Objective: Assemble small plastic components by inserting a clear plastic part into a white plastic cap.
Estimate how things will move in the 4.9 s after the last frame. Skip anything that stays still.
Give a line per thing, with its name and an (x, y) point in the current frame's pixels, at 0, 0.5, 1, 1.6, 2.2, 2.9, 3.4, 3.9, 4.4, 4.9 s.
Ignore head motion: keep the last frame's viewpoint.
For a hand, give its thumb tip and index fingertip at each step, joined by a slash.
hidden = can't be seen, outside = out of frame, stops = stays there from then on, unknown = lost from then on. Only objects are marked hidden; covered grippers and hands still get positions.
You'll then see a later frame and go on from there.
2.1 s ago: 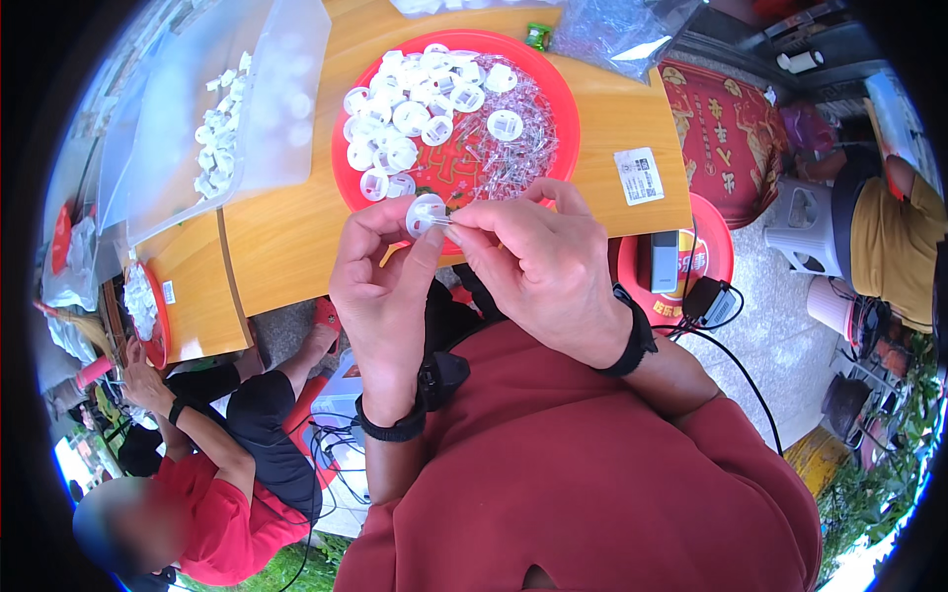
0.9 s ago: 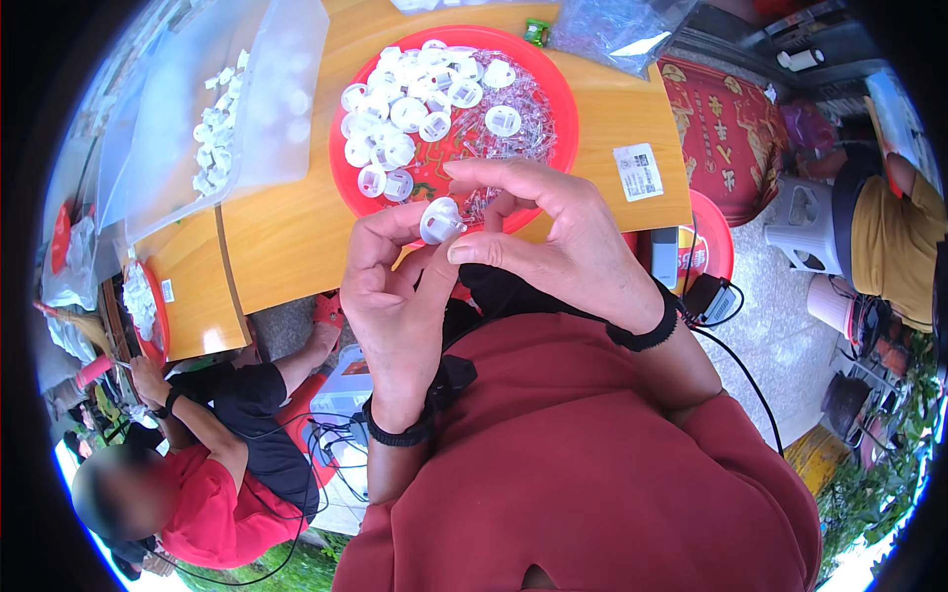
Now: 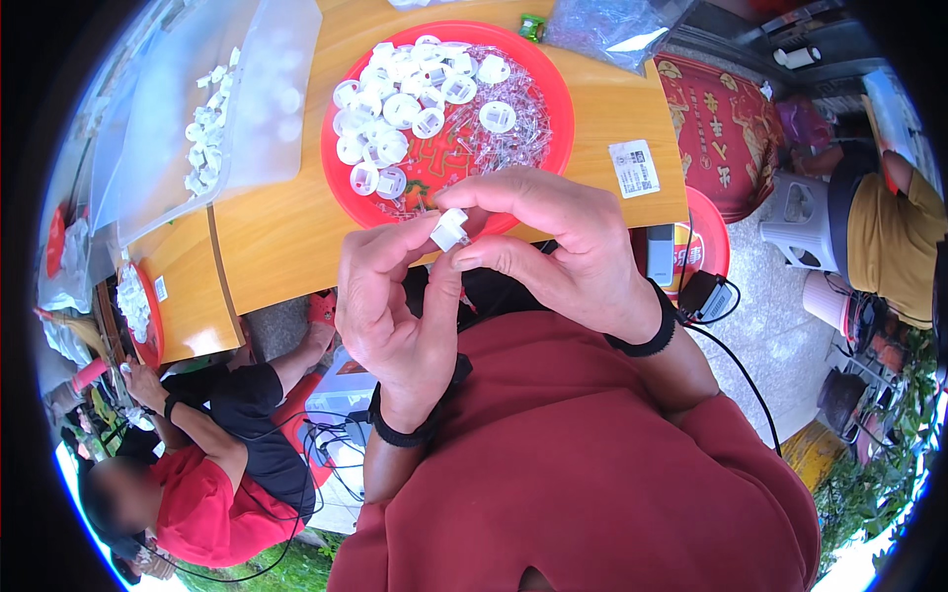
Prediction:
white plastic cap: (390, 182) (390, 182) (390, 182) (390, 182) (388, 182) (376, 200) (406, 216) (410, 226) (405, 231) (419, 222)
white plastic cap: (427, 123) (427, 123) (427, 123) (427, 123) (427, 123) (403, 151) (410, 161) stops
left hand: (454, 253)/(429, 218) (438, 252)/(414, 221) (430, 241)/(424, 214) (147, 168)/(118, 164) (391, 190)/(381, 174) (388, 196)/(374, 193) (409, 198)/(417, 189) (400, 202)/(411, 192) (438, 236)/(386, 185) (447, 239)/(411, 196)
right hand: (461, 263)/(450, 201) (454, 266)/(438, 207) (450, 256)/(443, 197) (510, 180)/(505, 157) (453, 170)/(455, 167) (417, 163)/(426, 156) (433, 199)/(412, 161) (438, 213)/(432, 195) (452, 185)/(445, 180) (447, 194)/(448, 192)

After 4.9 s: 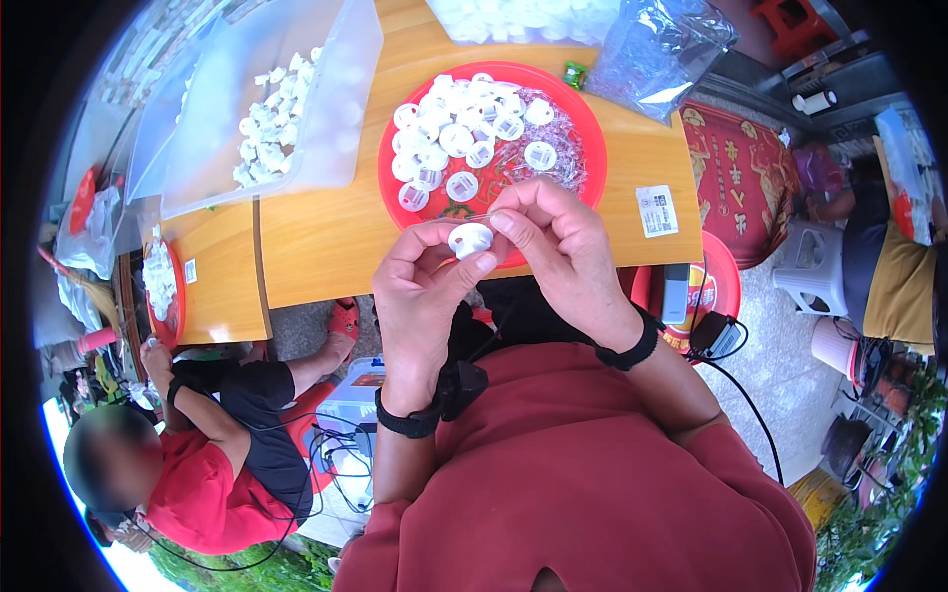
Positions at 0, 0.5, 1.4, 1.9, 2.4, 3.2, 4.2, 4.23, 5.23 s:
small clear plastic part: (480, 218) (492, 233) (480, 238) (476, 236) (472, 243) (486, 265) (485, 262) (486, 261) hidden
left hand: (491, 259)/(461, 217) (464, 246)/(455, 216) (466, 250)/(454, 229) (469, 253)/(440, 232) (465, 256)/(439, 232) (472, 274)/(445, 245) (466, 260)/(456, 233) (465, 259)/(456, 233) (450, 196)/(444, 173)
right hand: (497, 218)/(497, 216) (502, 241)/(514, 234) (488, 254)/(505, 243) (486, 250)/(506, 244) (478, 259)/(494, 244) (495, 276)/(488, 223) (490, 275)/(487, 221) (489, 273)/(487, 220) (539, 207)/(543, 198)

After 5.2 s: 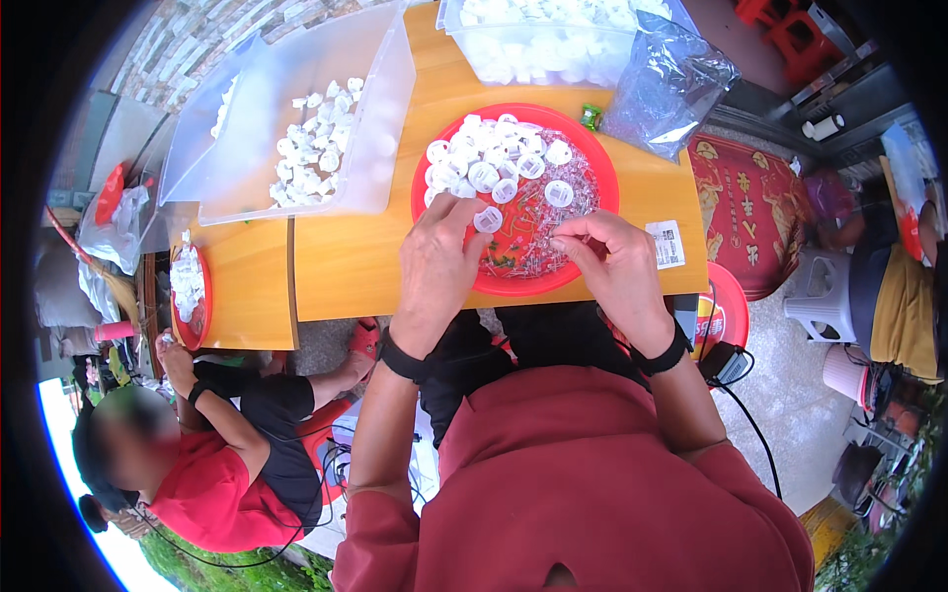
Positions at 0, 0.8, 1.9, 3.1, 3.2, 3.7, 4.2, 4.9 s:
white plastic cap: (487, 219) (493, 275) (486, 256) (503, 263) (501, 262) (485, 261) (498, 267) (513, 282)
small clear plastic part: hidden hidden (513, 241) (521, 274) (519, 274) (511, 266) (515, 279) (523, 295)
left hand: (478, 229)/(473, 208) (484, 246)/(494, 239) (480, 272)/(489, 241) (500, 286)/(487, 254) (500, 287)/(487, 255) (499, 284)/(471, 257) (504, 289)/(480, 260) (513, 298)/(489, 268)
right hand: (558, 242)/(562, 234) (518, 219)/(526, 209) (527, 244)/(530, 235) (532, 291)/(548, 284) (531, 290)/(549, 283) (523, 280)/(537, 277) (524, 293)/(535, 253) (517, 308)/(524, 259)

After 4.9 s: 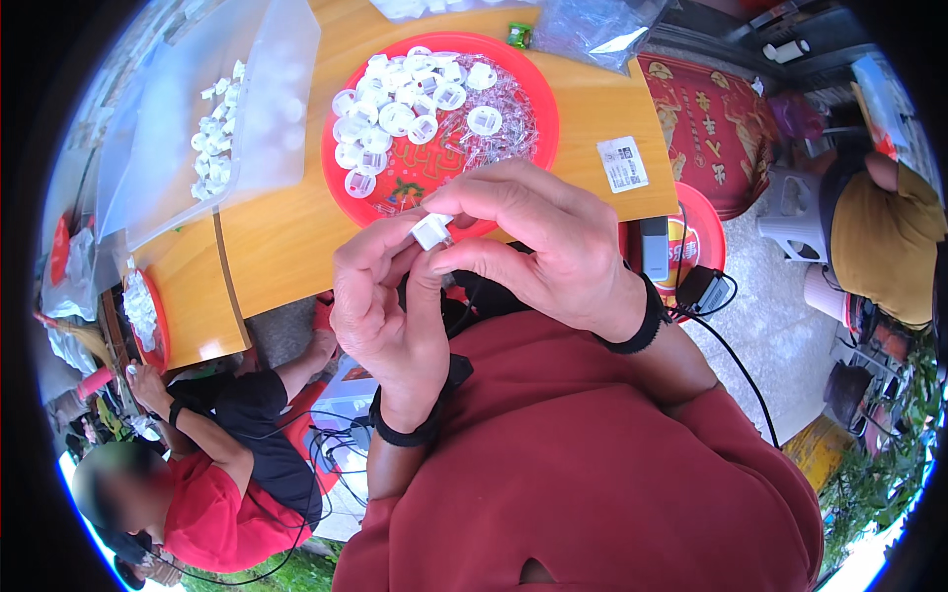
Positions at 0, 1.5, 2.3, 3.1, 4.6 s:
white plastic cap: (422, 129) (422, 129) (379, 157) (423, 221) (435, 205)
small clear plastic part: hidden hidden hidden (406, 178) (445, 207)
left hand: (438, 250)/(400, 219) (233, 132)/(206, 106) (378, 154)/(386, 154) (414, 197)/(429, 188) (440, 226)/(427, 195)
right hand: (442, 261)/(436, 200) (494, 196)/(493, 179) (460, 141)/(467, 140) (411, 180)/(410, 184) (476, 210)/(466, 195)

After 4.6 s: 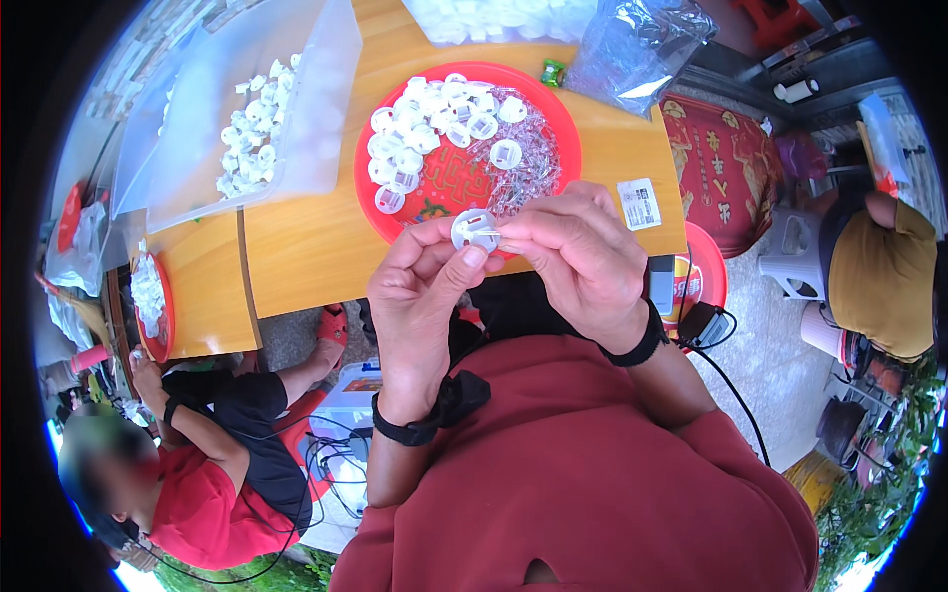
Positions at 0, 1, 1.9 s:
right hand: (512, 239)/(508, 225) (508, 253)/(503, 237) (496, 265)/(485, 224)

